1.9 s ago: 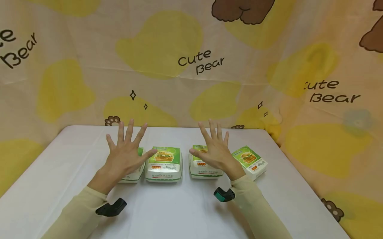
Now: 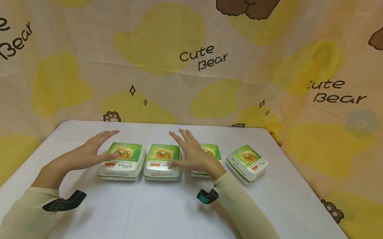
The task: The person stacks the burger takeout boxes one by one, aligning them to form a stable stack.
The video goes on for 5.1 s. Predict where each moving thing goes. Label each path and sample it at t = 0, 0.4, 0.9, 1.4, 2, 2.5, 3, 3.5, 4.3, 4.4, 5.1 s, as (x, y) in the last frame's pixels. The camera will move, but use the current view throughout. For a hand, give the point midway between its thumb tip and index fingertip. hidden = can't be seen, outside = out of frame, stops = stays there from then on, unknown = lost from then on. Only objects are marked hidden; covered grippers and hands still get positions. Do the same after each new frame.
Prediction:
green and white burger box: (163, 161) (163, 161) (163, 161) (165, 156) (169, 148) (172, 140) (166, 137) (153, 137) (132, 143) (131, 144) (127, 145)
green and white burger box: (122, 161) (122, 161) (122, 161) (122, 160) (127, 158) (130, 161) (131, 171) stops
left hand: (116, 144) (112, 153) (113, 156) (112, 155) (117, 154) (120, 154) (115, 154) (115, 155) (116, 158) stops

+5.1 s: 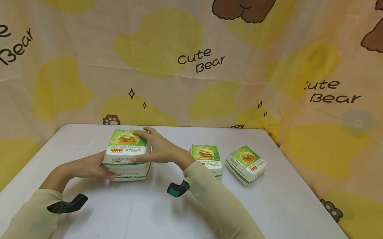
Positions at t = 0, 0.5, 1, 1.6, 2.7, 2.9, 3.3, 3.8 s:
left hand: (116, 163) (104, 152) (92, 139) (96, 130) (107, 133) (109, 136) (111, 141) (113, 142)
right hand: (129, 146) (131, 144) (139, 140) (166, 141) (202, 154) (204, 158) stops

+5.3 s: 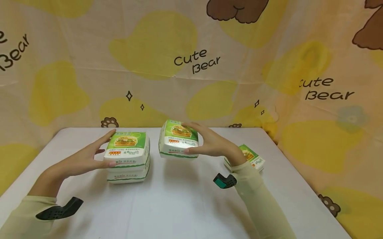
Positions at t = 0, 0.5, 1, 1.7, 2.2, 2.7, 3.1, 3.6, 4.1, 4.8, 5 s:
green and white burger box: (179, 139) (165, 134) (147, 132) (124, 133) stops
left hand: (112, 144) (111, 145) (112, 144) (114, 149) (115, 150) (115, 150) (114, 151) (114, 150) (111, 148) (96, 140) (95, 137)
right hand: (180, 137) (167, 132) (150, 128) (126, 130) (122, 129) (124, 130) (123, 128) (125, 127) (134, 123) (151, 127) (159, 130)

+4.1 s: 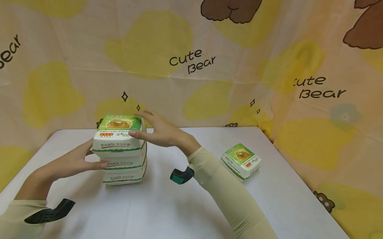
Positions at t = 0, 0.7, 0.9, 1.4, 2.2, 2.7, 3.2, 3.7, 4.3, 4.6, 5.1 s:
green and white burger box: (241, 161) (241, 161) (241, 161) (241, 161) (241, 161) (241, 161) (236, 161) (235, 162) (235, 161) (235, 161) (232, 155)
left hand: (106, 149) (91, 141) (90, 138) (88, 130) (89, 126) (88, 124) (89, 125) (94, 126) (101, 132) (102, 132) (104, 133)
right hand: (129, 123) (146, 127) (154, 129) (169, 133) (210, 135) (229, 144) (232, 154) (234, 157) (234, 159) (233, 159) (231, 153)

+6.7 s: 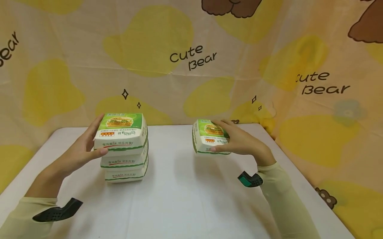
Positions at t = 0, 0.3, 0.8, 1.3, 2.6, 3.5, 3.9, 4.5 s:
green and white burger box: (211, 137) (205, 133) (194, 127) (178, 119) (118, 112) (113, 114) stops
right hand: (208, 134) (202, 131) (191, 124) (176, 114) (114, 104) stops

